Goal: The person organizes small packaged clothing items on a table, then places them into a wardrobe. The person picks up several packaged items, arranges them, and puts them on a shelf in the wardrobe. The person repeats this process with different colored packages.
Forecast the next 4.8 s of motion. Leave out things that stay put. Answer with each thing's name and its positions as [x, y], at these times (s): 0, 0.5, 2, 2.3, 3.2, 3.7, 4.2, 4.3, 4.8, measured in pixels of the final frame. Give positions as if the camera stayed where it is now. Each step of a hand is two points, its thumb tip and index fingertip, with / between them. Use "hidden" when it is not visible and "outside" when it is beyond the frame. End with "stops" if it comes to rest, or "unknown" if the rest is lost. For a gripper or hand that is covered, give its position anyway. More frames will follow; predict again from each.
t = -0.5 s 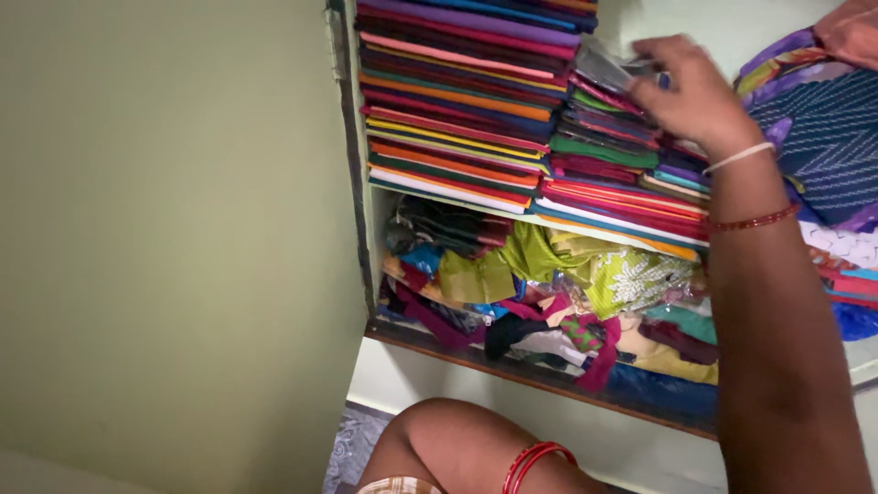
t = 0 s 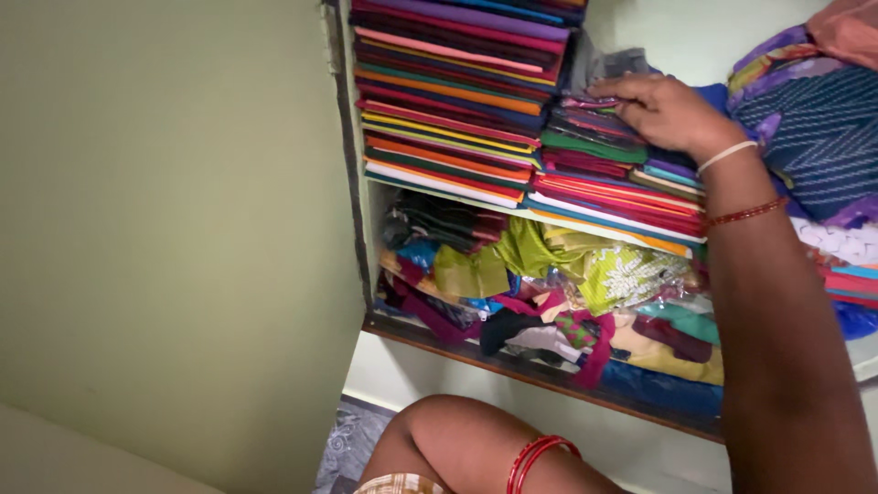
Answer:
dark purple fabric packet: [610, 69] [626, 112] [626, 112] [626, 112] hidden hidden hidden hidden hidden
left hand: [698, 469]/[717, 407] [738, 281]/[769, 243] [650, 321]/[664, 292] outside outside unknown
right hand: [614, 111]/[593, 88] [685, 127]/[685, 95] [764, 464]/[779, 429] outside unknown

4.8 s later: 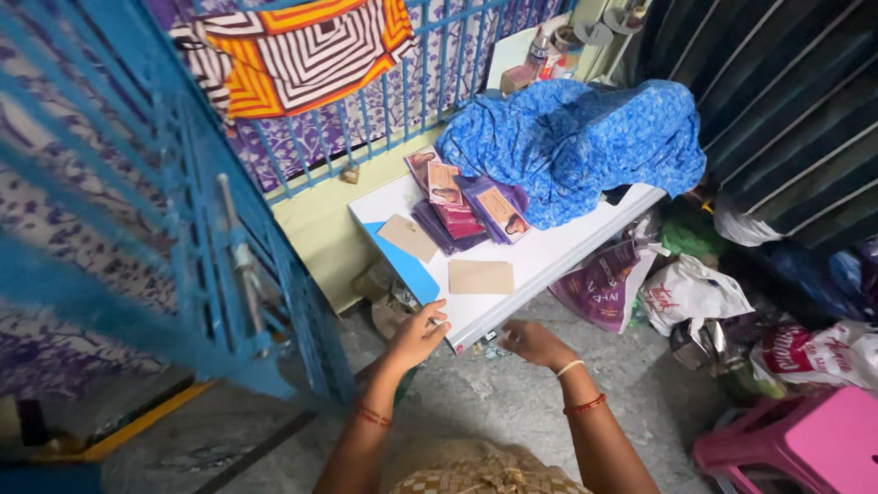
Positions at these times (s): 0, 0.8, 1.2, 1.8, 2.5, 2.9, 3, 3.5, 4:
purple fabric packet: [497, 211] [497, 211] [496, 200] [507, 193] [537, 172] [554, 141] [553, 143] [536, 167] [529, 189]
left hand: [448, 327]/[444, 303] [454, 266]/[448, 252] [464, 250]/[459, 237] [472, 244]/[469, 233] [512, 198]/[513, 195] [512, 192]/[515, 186] [509, 193]/[513, 184] [509, 203]/[511, 195] [512, 215]/[505, 207]
right hand: [502, 340]/[507, 328] [504, 244]/[506, 217] [505, 245]/[506, 218] [516, 222]/[515, 221] [556, 199]/[555, 192] [561, 173]/[557, 161] [557, 173]/[554, 163] [541, 188]/[539, 183] [535, 201]/[534, 199]

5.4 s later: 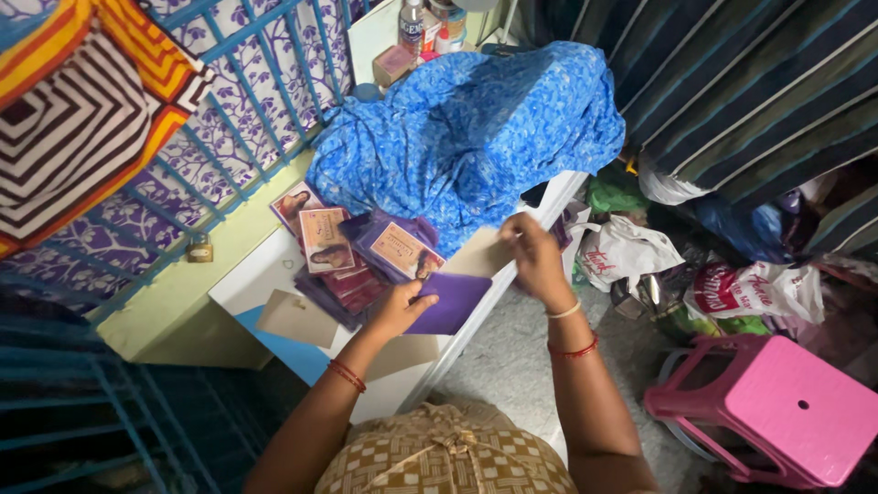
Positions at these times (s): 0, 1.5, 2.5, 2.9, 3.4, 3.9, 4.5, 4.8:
purple fabric packet: [447, 303] [335, 297] [454, 263] [464, 269] [466, 272] [468, 276] [460, 279] [442, 280]
purple fabric packet: [401, 250] [404, 251] [466, 288] [467, 310] [464, 311] [465, 314] [460, 304] [440, 297]
brown cardboard insert: [480, 252] [409, 354] stops
left hand: [434, 299]/[414, 303] [322, 290]/[282, 262] [437, 292]/[446, 276] [431, 298]/[456, 279] [440, 298]/[458, 281] [441, 299]/[458, 284] [448, 301]/[452, 292] [434, 292]/[427, 282]
right hand: [510, 233]/[510, 232] [439, 278]/[438, 270] [514, 297]/[517, 283] [481, 318]/[484, 312] [481, 321]/[481, 313] [479, 313]/[481, 308] [481, 302]/[480, 301] [564, 257]/[568, 259]

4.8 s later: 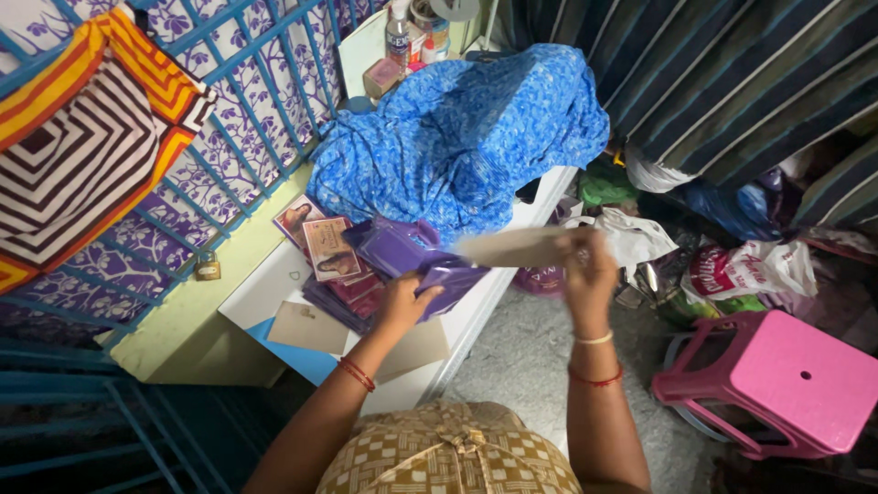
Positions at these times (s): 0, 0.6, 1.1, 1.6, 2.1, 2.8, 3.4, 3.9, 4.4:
purple fabric packet: [447, 276] [351, 265] [328, 287] [357, 295] [426, 271] [477, 265] [474, 271] [418, 275] [368, 278]
purple fabric packet: [447, 288] [361, 270] [336, 293] [364, 297] [426, 277] [477, 271] [471, 276] [419, 279] [374, 281]
purple fabric packet: [394, 250] [394, 250] [402, 232] [411, 227] [422, 223] [523, 302] [570, 345] [522, 315] [398, 269]
brown cardboard insert: [516, 247] [416, 343] stops
left hand: [440, 288]/[433, 279] [350, 262]/[323, 243] [323, 286]/[309, 270] [354, 286]/[354, 278] [425, 261]/[419, 252] [448, 293]/[464, 278] [455, 294]/[465, 281] [465, 306]/[459, 291] [377, 274]/[367, 267]
right hand: [565, 243]/[569, 244] [449, 332]/[457, 329] [422, 307]/[419, 269] [445, 268]/[440, 260] [446, 309]/[448, 287] [484, 295]/[483, 287] [485, 296]/[479, 289] [504, 279]/[494, 273] [524, 268]/[526, 269]

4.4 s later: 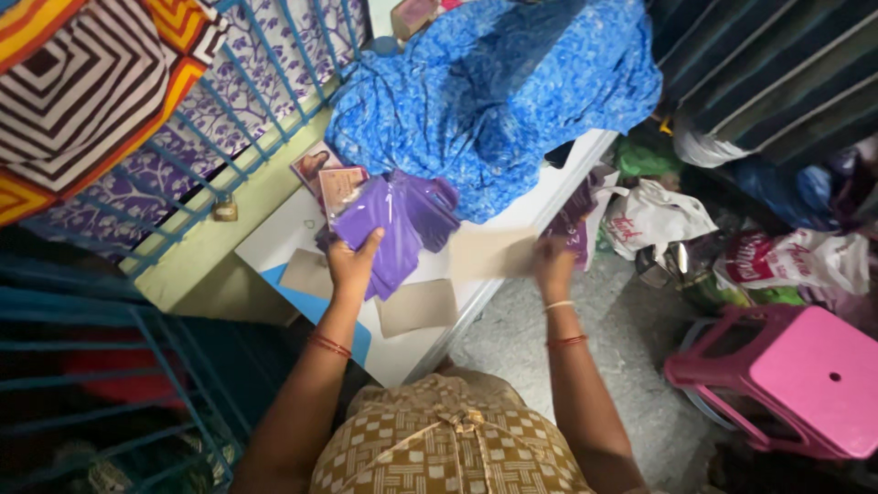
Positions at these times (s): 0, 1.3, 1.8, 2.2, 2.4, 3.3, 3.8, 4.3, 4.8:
purple fabric packet: [373, 236] [369, 252] [342, 261] [369, 238] [388, 238] [473, 238] [466, 241] [408, 242] [359, 243]
purple fabric packet: [379, 240] [372, 254] [345, 263] [372, 240] [390, 241] [472, 244] [465, 245] [410, 245] [363, 245]
purple fabric packet: [384, 231] [368, 242] [341, 245] [370, 222] [385, 227] [461, 247] [452, 250] [398, 246] [355, 243]
purple fabric packet: [431, 211] [431, 211] [420, 200] [432, 195] [435, 209] [427, 255] [415, 264] [423, 255] [340, 235]
brown cardboard insert: [494, 254] [416, 308] stops
left hand: [382, 233]/[373, 225] [372, 260]/[366, 235] [343, 267]/[337, 245] [376, 243]/[371, 228] [435, 247]/[431, 239] [447, 268]/[454, 255] [435, 271]/[454, 255] [440, 268]/[439, 253] [364, 243]/[360, 238]
right hand: [536, 243]/[538, 244] [430, 241]/[428, 246] [432, 241]/[454, 217] [453, 232]/[457, 232] [459, 253]/[463, 252] [462, 278]/[468, 265] [458, 270]/[462, 268] [465, 251]/[456, 244] [523, 208]/[523, 208]

